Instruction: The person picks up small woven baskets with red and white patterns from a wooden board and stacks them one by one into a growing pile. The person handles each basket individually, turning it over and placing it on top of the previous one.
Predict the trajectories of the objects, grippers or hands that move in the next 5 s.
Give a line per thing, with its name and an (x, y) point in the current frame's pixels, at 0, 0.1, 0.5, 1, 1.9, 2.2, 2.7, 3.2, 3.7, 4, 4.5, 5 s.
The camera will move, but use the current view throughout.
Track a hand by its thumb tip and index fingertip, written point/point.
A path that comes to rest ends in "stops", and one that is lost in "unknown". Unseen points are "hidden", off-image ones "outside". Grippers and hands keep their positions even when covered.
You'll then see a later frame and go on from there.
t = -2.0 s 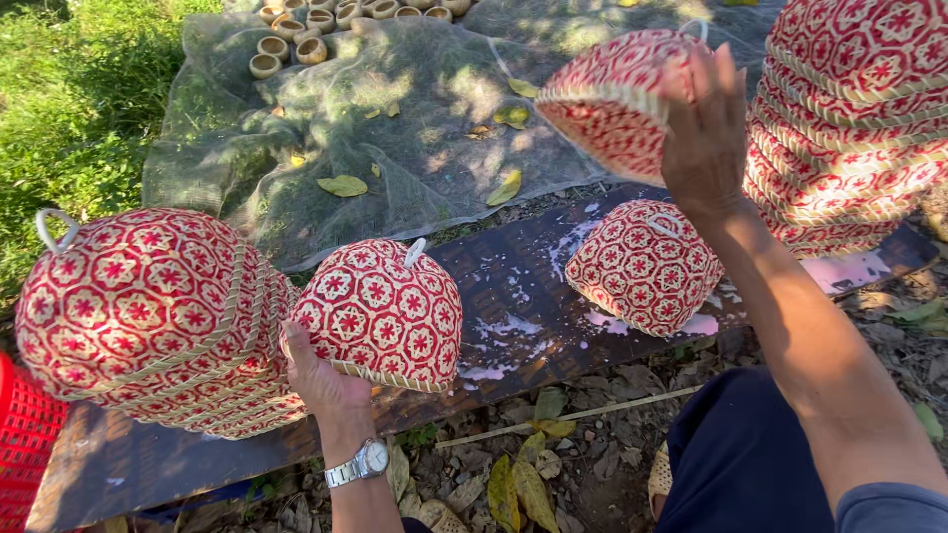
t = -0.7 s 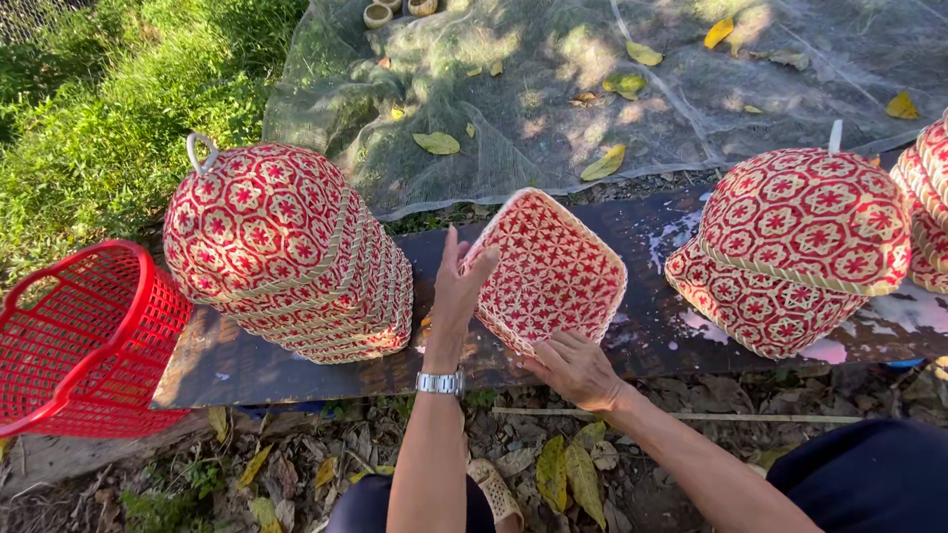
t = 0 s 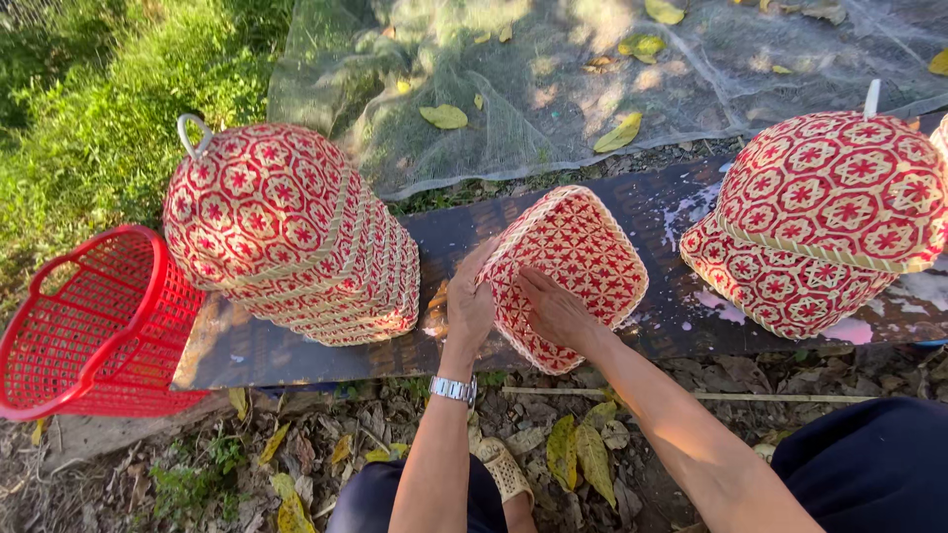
red and white woven basket: (566, 277) (564, 281) (568, 281) (567, 275) (542, 213) (504, 137) (108, 59) (199, 140) (194, 141) (209, 152) (220, 178) (220, 178)
left hand: (485, 284)/(496, 240) (480, 287)/(489, 243) (489, 292)/(498, 250) (482, 297)/(486, 251) (461, 233)/(453, 204) (426, 192)/(359, 155) (56, 152)/outside (100, 171)/(119, 163) (122, 176)/(113, 161) (141, 178)/(109, 156) (328, 240)/(285, 200) (612, 290)/(611, 263)
right hand: (531, 311)/(521, 272) (543, 308)/(534, 273) (550, 317)/(536, 277) (556, 311)/(543, 283) (548, 313)/(544, 271) (573, 187)/(573, 164) (265, 83)/(246, 71) (269, 152)/(305, 170) (251, 194)/(280, 115) (257, 211)/(285, 133) (722, 112)/(750, 66) (851, 135)/(899, 94)

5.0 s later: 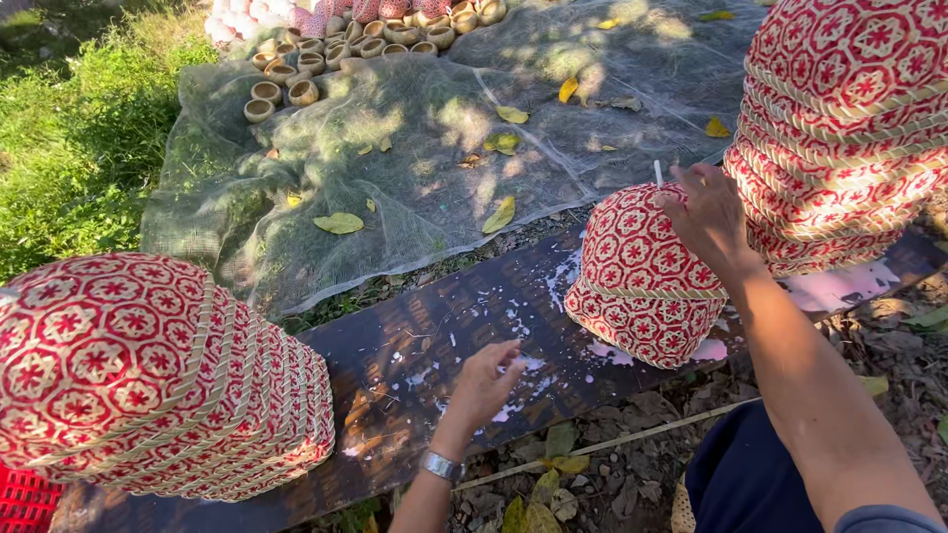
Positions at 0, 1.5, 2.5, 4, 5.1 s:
red and white woven basket: (652, 244) (455, 319) (430, 380) (432, 399) outside
left hand: (522, 364)/(516, 339) (376, 359)/(403, 326) (374, 388)/(390, 352) (373, 413)/(391, 373) outside
right hand: (660, 204)/(679, 173) (536, 242)/(507, 246) (422, 427)/(401, 366) (387, 463)/(364, 386) (99, 283)/(101, 234)

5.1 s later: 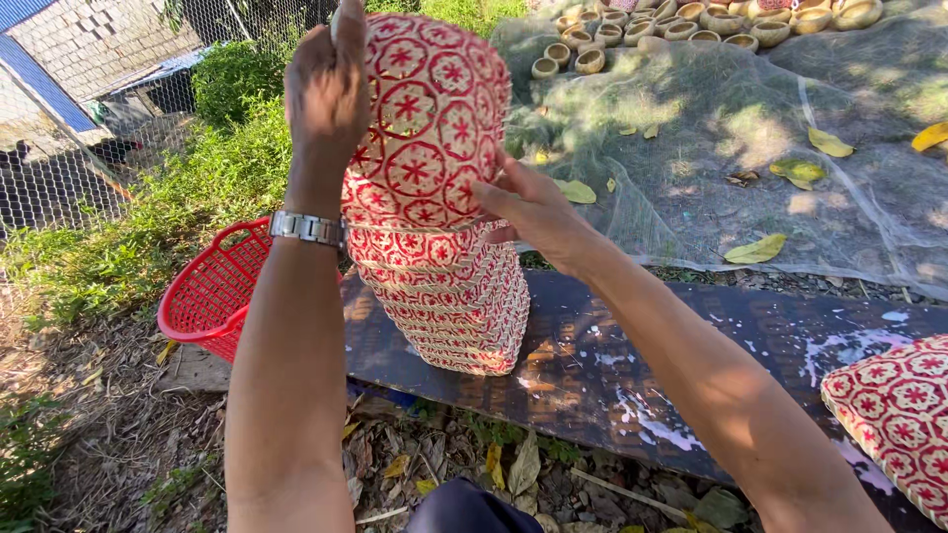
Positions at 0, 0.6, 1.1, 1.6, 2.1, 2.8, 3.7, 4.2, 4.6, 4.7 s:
red and white woven basket: (427, 121) (412, 166) (411, 165) (412, 191) (413, 218) stops
red and white woven basket: (896, 415) (896, 415) (896, 415) (896, 415) (896, 415) outside (819, 399) (824, 389) (732, 393) (718, 406)
left hand: (368, 17)/(368, 20) (369, 67)/(368, 82) (370, 143)/(346, 126) (369, 168)/(348, 152) (376, 177)/(330, 149) (811, 462)/(794, 425) (669, 357)/(695, 352) (622, 327)/(637, 327) (683, 345)/(643, 298) (657, 356)/(635, 314)
right hand: (482, 188)/(482, 150) (449, 220)/(479, 213) (446, 220)/(480, 150) (446, 250)/(473, 188) (732, 317)/(740, 270) outside outside (786, 365)/(795, 348) (653, 449)/(651, 436) (645, 462)/(639, 444)

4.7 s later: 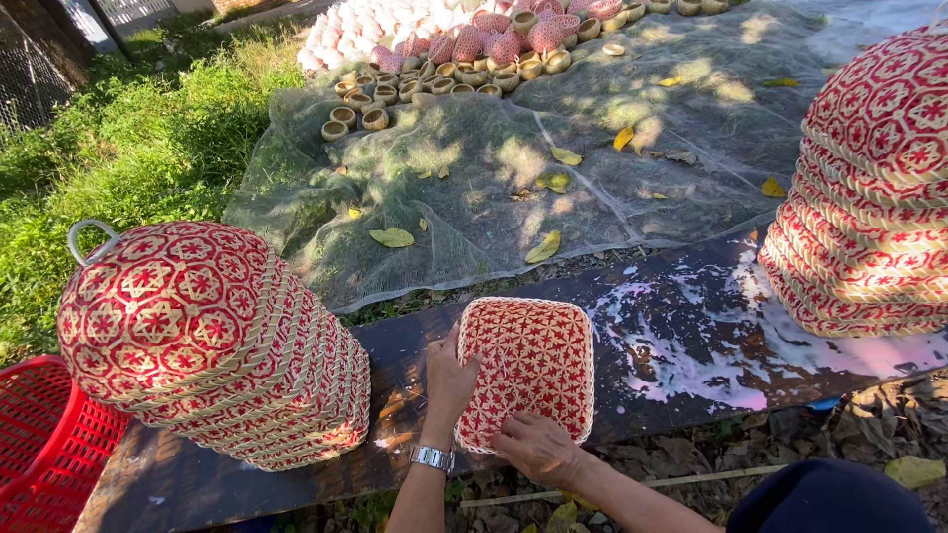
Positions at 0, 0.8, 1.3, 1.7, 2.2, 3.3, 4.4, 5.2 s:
red and white woven basket: (526, 373) (530, 381) (532, 379) (518, 355) (543, 348) (507, 339) (355, 229) (212, 275)
left hand: (481, 354)/(453, 325) (462, 382)/(458, 331) (467, 382)/(464, 326) (456, 371)/(435, 321) (472, 366)/(450, 313) (408, 378)/(433, 357) (321, 316)/(223, 275) (28, 303)/(24, 299)
right hand: (503, 451)/(495, 438) (504, 424)/(495, 382) (501, 409)/(496, 361) (497, 379)/(498, 348) (495, 355)/(496, 324) (597, 317)/(578, 310) (350, 151)/(373, 170) (49, 189)/(55, 155)

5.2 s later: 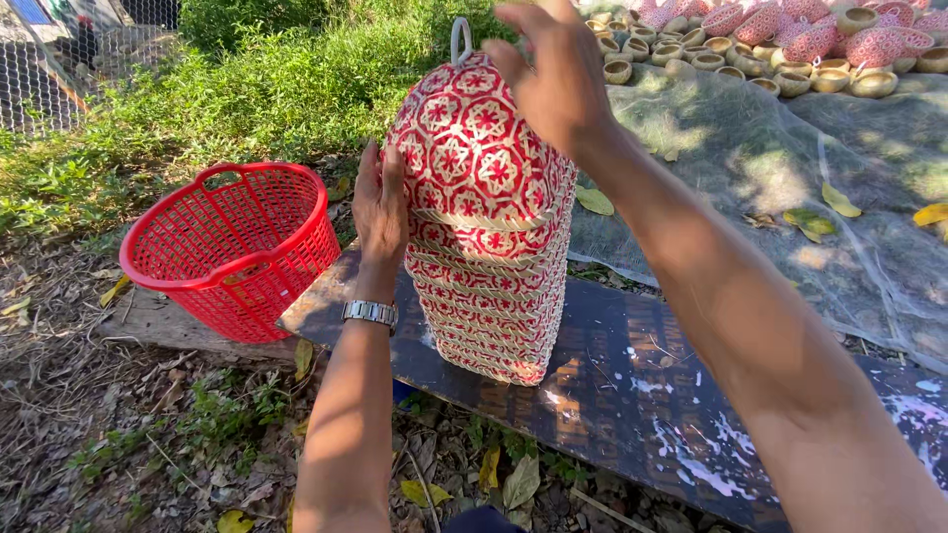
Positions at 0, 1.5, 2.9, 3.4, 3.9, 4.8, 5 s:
red and white woven basket: hidden hidden hidden (860, 448) (772, 387) (782, 378) (757, 398)
left hand: (394, 149)/(369, 139) (719, 411)/(742, 364) (887, 502)/(869, 479) (902, 449)/(917, 441) (708, 383)/(718, 375) (668, 365)/(642, 336) (730, 374)/(679, 318)
right hand: (478, 49)/(498, 15) outside unknown

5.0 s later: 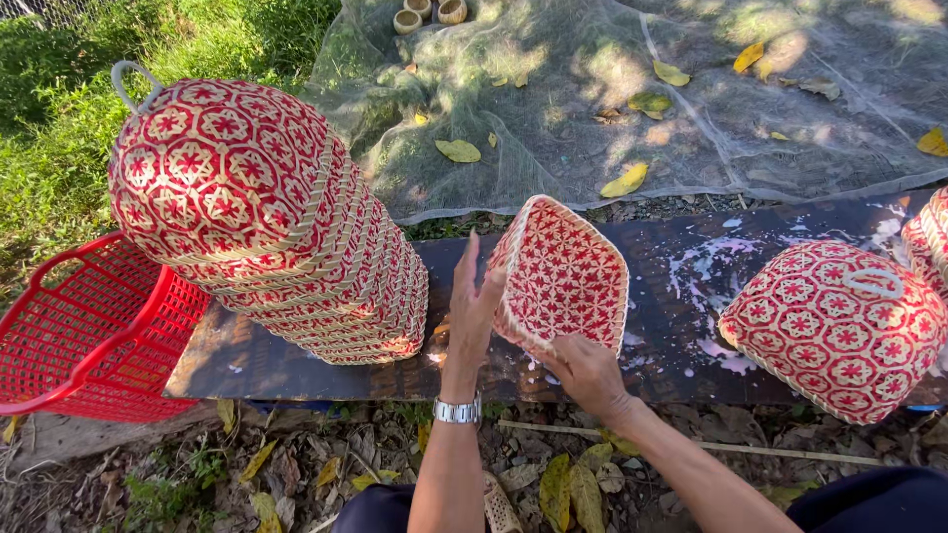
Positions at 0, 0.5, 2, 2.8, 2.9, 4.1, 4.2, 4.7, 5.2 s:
red and white woven basket: (834, 329) (834, 329) (834, 329) (834, 329) (834, 329) (834, 329) (834, 329) (834, 329) (861, 326)
red and white woven basket: (560, 281) (552, 329) (537, 305) (528, 276) (540, 268) (494, 286) (489, 285) (496, 297) (496, 297)
left hand: (504, 276)/(473, 241) (485, 311)/(491, 261) (467, 305)/(468, 251) (463, 280)/(433, 246) (466, 271)/(434, 244) (473, 324)/(435, 310) (466, 322)/(427, 311) (521, 333)/(503, 301) (652, 353)/(646, 324)
right hand: (540, 356)/(555, 352) (519, 362)/(517, 324) (557, 309)/(545, 286) (520, 379)/(517, 346) (526, 345)/(521, 342) (516, 294)/(544, 257) (512, 296)/(534, 257) (784, 239)/(799, 216) (822, 270)/(839, 268)

